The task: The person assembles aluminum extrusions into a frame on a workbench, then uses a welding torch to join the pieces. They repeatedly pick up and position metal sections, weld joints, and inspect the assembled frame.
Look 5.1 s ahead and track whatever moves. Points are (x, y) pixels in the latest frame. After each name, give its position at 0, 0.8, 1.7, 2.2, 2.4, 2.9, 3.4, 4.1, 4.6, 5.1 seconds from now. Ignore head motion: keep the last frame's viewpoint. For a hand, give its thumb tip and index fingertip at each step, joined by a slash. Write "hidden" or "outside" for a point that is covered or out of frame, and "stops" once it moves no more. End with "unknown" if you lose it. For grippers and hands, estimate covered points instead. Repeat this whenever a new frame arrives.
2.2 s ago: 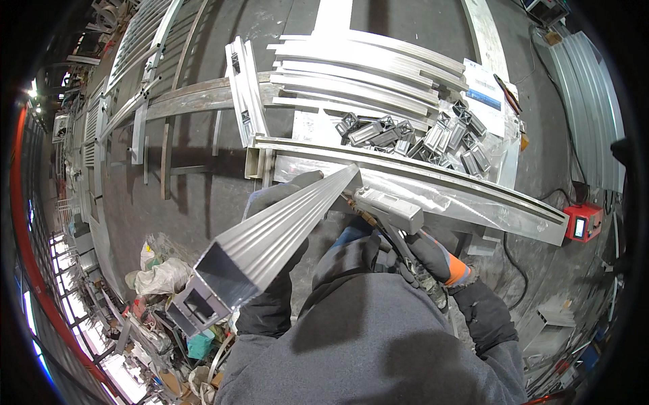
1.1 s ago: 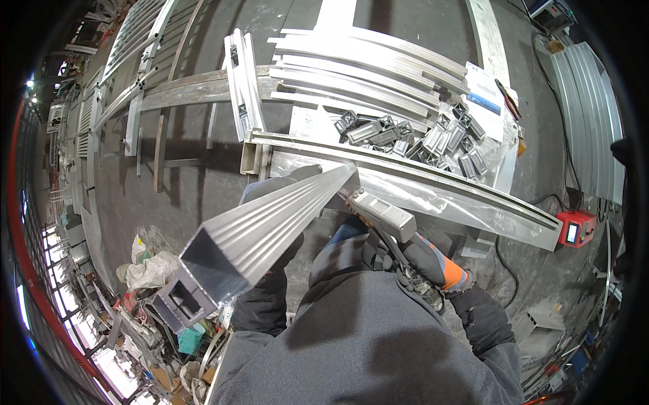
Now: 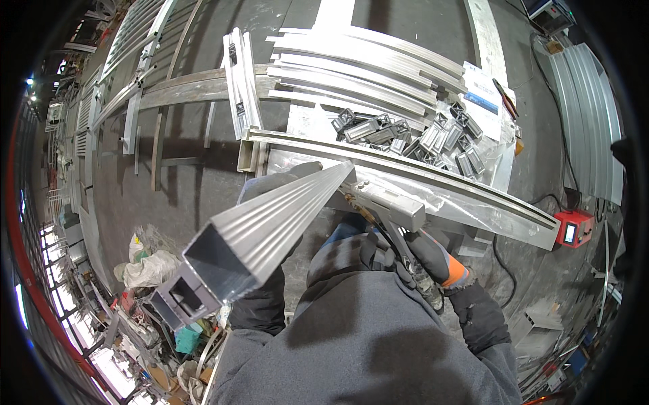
aluminum tube frame assembly: (266, 231) (278, 233) (257, 117) (280, 124) (292, 121) (351, 135) (354, 123) (332, 85) (308, 83) (317, 78)
handheld welding torch: (390, 208) (386, 207) (380, 224) (357, 230) (358, 230) (362, 231) (368, 226) (375, 215) (379, 207) (383, 199)
left hand: (289, 197)/(297, 189) (299, 204)/(303, 190) (302, 151)/(302, 142) (321, 153)/(327, 157) (324, 162)/(331, 167) (363, 162)/(342, 133) (364, 156)/(344, 129) (349, 126)/(328, 103) (330, 117)/(314, 98) (336, 113)/(319, 95)
right hand: (405, 240)/(389, 231) (402, 241)/(387, 232) (400, 258)/(393, 228) (378, 263)/(378, 231) (381, 266)/(381, 231) (380, 256)/(381, 229) (371, 239)/(371, 213) (374, 225)/(371, 202) (380, 224)/(375, 203) (385, 224)/(378, 205)

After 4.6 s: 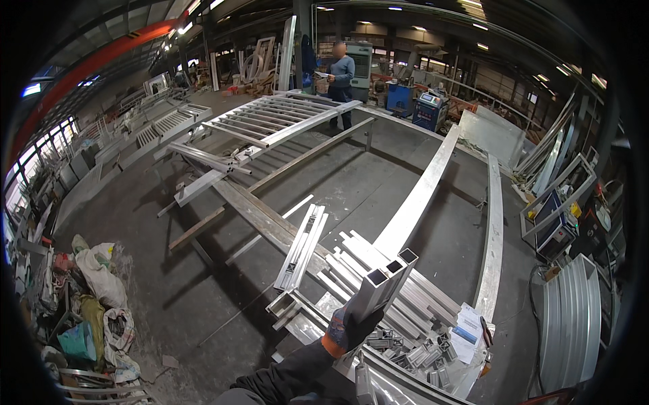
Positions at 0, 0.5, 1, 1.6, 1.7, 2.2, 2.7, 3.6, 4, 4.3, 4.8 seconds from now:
aluminum tube frame assembly: (377, 292) (386, 292) (385, 291) (385, 292) (385, 293) (385, 292) (385, 291) (380, 287) (366, 288) (354, 294) (349, 294)
left hand: (379, 315)/(374, 301) (386, 315)/(380, 301) (385, 314)/(380, 301) (385, 316)/(379, 300) (386, 316)/(379, 299) (385, 316)/(379, 299) (386, 314)/(378, 296) (382, 310)/(374, 292) (367, 310)/(361, 296) (358, 317)/(354, 303) (352, 314)/(352, 299)
right hand: (358, 397)/(361, 382) (359, 399)/(361, 384) (360, 402)/(359, 387) outside/(357, 393) outside/(357, 393) outside/(356, 397) outside/(357, 404) outside/(365, 399) outside/(366, 395) outside/(360, 403) outside/(361, 401)

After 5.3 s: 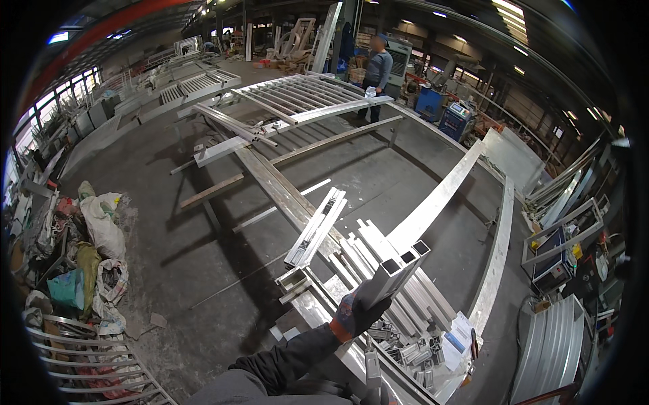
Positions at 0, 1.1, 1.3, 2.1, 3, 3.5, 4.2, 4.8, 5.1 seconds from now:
aluminum tube frame assembly: (385, 282) (373, 288) (377, 287) (361, 289) (332, 289) (343, 307) (349, 325) (253, 318) (206, 307)
handheld welding torch: (372, 369) (416, 370) (411, 372) (403, 386) (403, 390) (399, 384) (393, 376) (406, 365) (398, 370)
left hand: (387, 303)/(383, 289) (376, 301)/(374, 289) (383, 303)/(378, 291) (359, 297)/(360, 293) (289, 240)/(301, 240) (260, 247)/(292, 243) (266, 289)/(290, 285) (190, 300)/(205, 296) (154, 294)/(168, 293)
right hand: (351, 391)/(358, 379) (405, 375)/(412, 373) (401, 376)/(407, 375) (394, 386)/(405, 383) (381, 399)/(387, 399) (391, 384)/(397, 386) (382, 375)/(394, 377) (392, 363)/(408, 364) (393, 368)/(404, 370)

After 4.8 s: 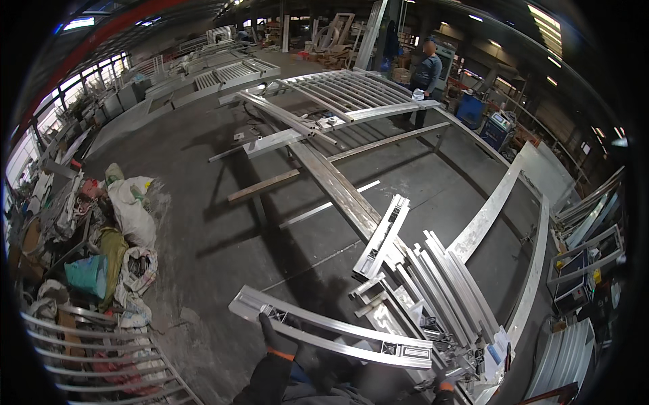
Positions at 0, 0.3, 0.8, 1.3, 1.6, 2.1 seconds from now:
aluminum tube frame assembly: (333, 334) (276, 321) (256, 290) (263, 231) (285, 214) (313, 186)
handheld welding torch: (452, 375) (446, 379) (365, 276) hidden hidden hidden
left hand: (259, 315)/(276, 310) (209, 305)/(227, 304) (199, 276)/(214, 278) (217, 219)/(226, 222) (255, 196)/(263, 200) (308, 172)/(309, 175)
right hand: (441, 372)/(454, 373) (442, 377)/(450, 379) (346, 291)/(355, 282) (291, 238)/(291, 225) (308, 231)/(311, 219) (323, 202)/(332, 199)

